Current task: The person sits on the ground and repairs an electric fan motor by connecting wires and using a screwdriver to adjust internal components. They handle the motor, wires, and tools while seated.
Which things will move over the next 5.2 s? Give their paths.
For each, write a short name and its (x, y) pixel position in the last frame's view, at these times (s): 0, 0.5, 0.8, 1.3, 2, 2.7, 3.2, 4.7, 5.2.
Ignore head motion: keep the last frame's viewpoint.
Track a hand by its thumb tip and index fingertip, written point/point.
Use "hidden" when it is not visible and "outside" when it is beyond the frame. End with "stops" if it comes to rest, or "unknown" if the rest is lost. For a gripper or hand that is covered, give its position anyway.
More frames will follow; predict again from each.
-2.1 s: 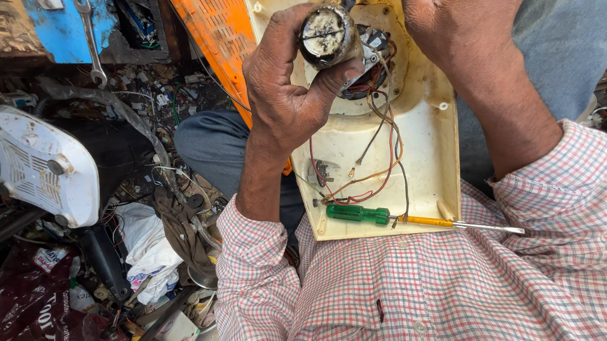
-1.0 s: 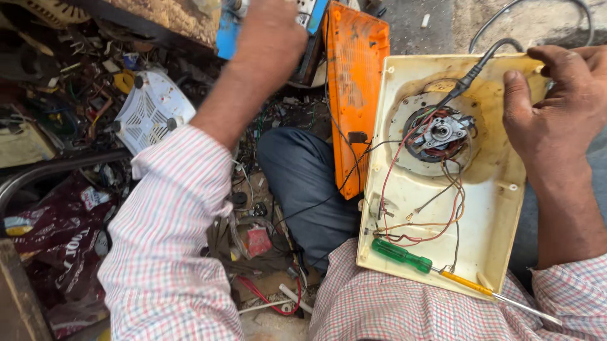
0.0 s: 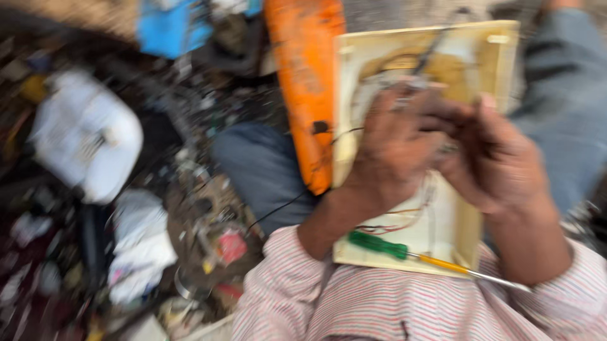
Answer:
cream plastic housing with motor and wires: (417, 152) (423, 151) (429, 147) (417, 154) (404, 156) (402, 157) (401, 117) (427, 59) (425, 53)
thin tool with pale wooden handle: hidden hidden hidden (253, 307) (273, 109) (383, 112) hidden hidden hidden
left hand: (434, 152)/(444, 134) (232, 201)/(224, 197) (266, 225)/(256, 224) (170, 332)/(157, 312) (386, 113)/(383, 106) (391, 117)/(399, 109) (341, 70)/(341, 63) unknown
right hand: (493, 105)/(435, 112) (480, 205)/(473, 197) (482, 195)/(483, 182) (397, 246)/(393, 198) (457, 121)/(499, 82) (453, 119)/(490, 79) (438, 103)/(473, 58) (431, 114)/(447, 110) (428, 108)/(438, 107)

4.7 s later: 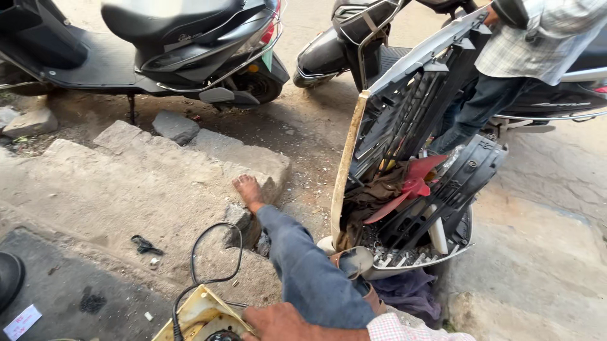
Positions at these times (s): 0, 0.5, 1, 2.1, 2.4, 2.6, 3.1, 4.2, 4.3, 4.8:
cream plastic housing with motor and wires: (204, 324) (207, 315) outside outside outside stops
right hand: (244, 338)/(253, 320) (247, 330)/(254, 319) (258, 338)/(255, 308) stops

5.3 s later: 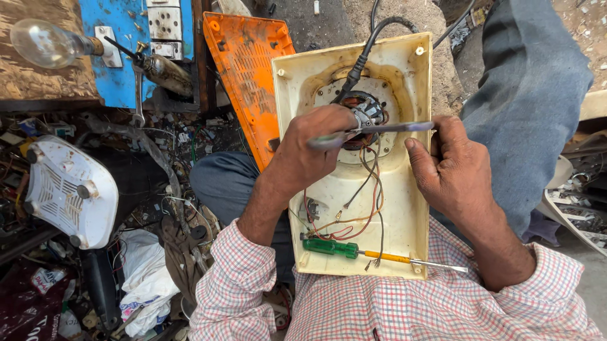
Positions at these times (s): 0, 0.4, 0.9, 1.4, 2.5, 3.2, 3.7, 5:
cream plastic housing with motor and wires: (356, 157) (356, 156) (356, 158) (358, 159) (359, 160) (359, 160) (359, 160) (372, 148)
metal scissors: (362, 132) (363, 130) (364, 131) (365, 122) (208, 240) (228, 243) stops
small metal bushing: hidden hidden hidden hidden (385, 152) (390, 164) (394, 173) hidden
left hand: (343, 130)/(353, 121) (341, 129)/(351, 122) (343, 131)/(352, 123) (349, 131)/(353, 119) (225, 236)/(227, 241) (378, 182)/(383, 164) (372, 194)/(371, 185) (311, 150)/(284, 132)
right hand: (411, 143)/(428, 128) (411, 143)/(429, 126) (412, 142)/(430, 128) (413, 139)/(429, 123) (392, 151)/(371, 132) (400, 170)/(380, 142) (401, 193)/(382, 158) (380, 124)/(369, 117)

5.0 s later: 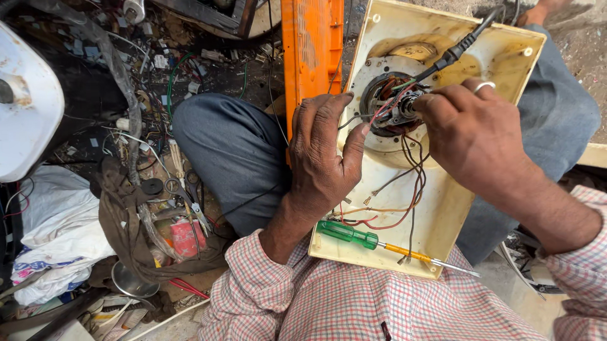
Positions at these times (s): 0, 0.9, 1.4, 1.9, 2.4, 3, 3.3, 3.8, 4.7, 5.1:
cream plastic housing with motor and wires: (422, 140) (419, 142) (418, 142) (419, 142) (419, 142) (416, 144) (416, 144) (365, 136) (410, 167) (407, 178)
left hand: (364, 126)/(346, 96) (366, 126)/(346, 95) (365, 126)/(346, 96) (365, 127)/(345, 95) (365, 127)/(345, 94) (364, 127)/(344, 97) (356, 127)/(339, 96) (309, 119)/(303, 88) (341, 104)/(335, 90) (344, 116)/(338, 103)
right hand: (429, 118)/(422, 107) (409, 117)/(431, 113) (401, 113)/(428, 108) (398, 113)/(425, 107) (403, 114)/(430, 106) (410, 114)/(422, 105) (462, 96)/(474, 101) (422, 79)/(405, 80) (490, 92)/(463, 81) (466, 121)/(446, 114)

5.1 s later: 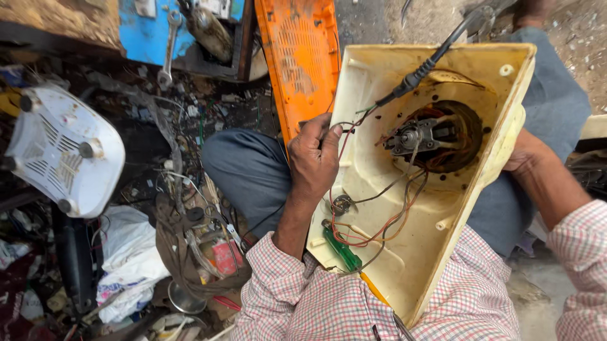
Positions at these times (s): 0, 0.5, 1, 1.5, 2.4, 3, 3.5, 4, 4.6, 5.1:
cream plastic housing with motor and wires: (417, 175) (413, 175) (402, 175) (414, 174) (416, 173) (398, 164) (377, 142) (397, 149) (393, 145) (404, 144)
left hand: (339, 127)/(333, 116) (335, 130)/(331, 122) (333, 130)/(326, 119) (338, 126)/(331, 116) (342, 125)/(335, 116) (332, 120)/(326, 110) (319, 104)/(310, 96) (340, 113)/(321, 90) (394, 112)/(392, 114) (413, 159)/(414, 149)
right hand: (472, 112)/(451, 109) (469, 114)/(449, 109) (462, 117)/(442, 115) (452, 119)/(432, 120) (454, 114)/(433, 110) (446, 107)/(423, 109) (431, 81)/(418, 93) (493, 102)/(491, 88) (533, 107)/(531, 85) (420, 149)/(400, 129)

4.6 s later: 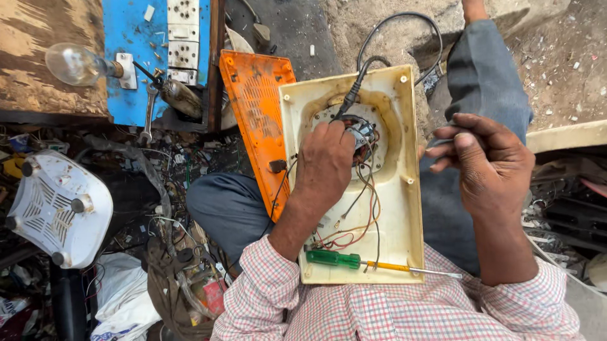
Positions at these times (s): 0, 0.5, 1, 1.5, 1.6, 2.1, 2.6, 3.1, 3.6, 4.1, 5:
cream plastic housing with motor and wires: (355, 177) (354, 178) (354, 178) (362, 172) (363, 169) (365, 183) (378, 180) (368, 173) (360, 177) (358, 178) (350, 177)
left hand: (348, 149)/(346, 151) (359, 192)/(357, 183) (350, 191)/(324, 158) (338, 168)/(310, 136) (338, 167)/(312, 136) (336, 160)/(321, 134) (334, 159)/(320, 132) (339, 167)/(308, 134) (333, 174)/(294, 142) (330, 174)/(295, 141) (339, 152)/(341, 149)
right hand: (461, 136)/(456, 118) (371, 181)/(354, 163) (372, 172)/(368, 161) (364, 147)/(357, 139) (370, 149)/(360, 138) (368, 136)/(385, 137) (384, 130)/(399, 132) (352, 141)/(370, 139) (346, 148)/(358, 137) (344, 148)/(350, 134) (398, 177)/(397, 156)

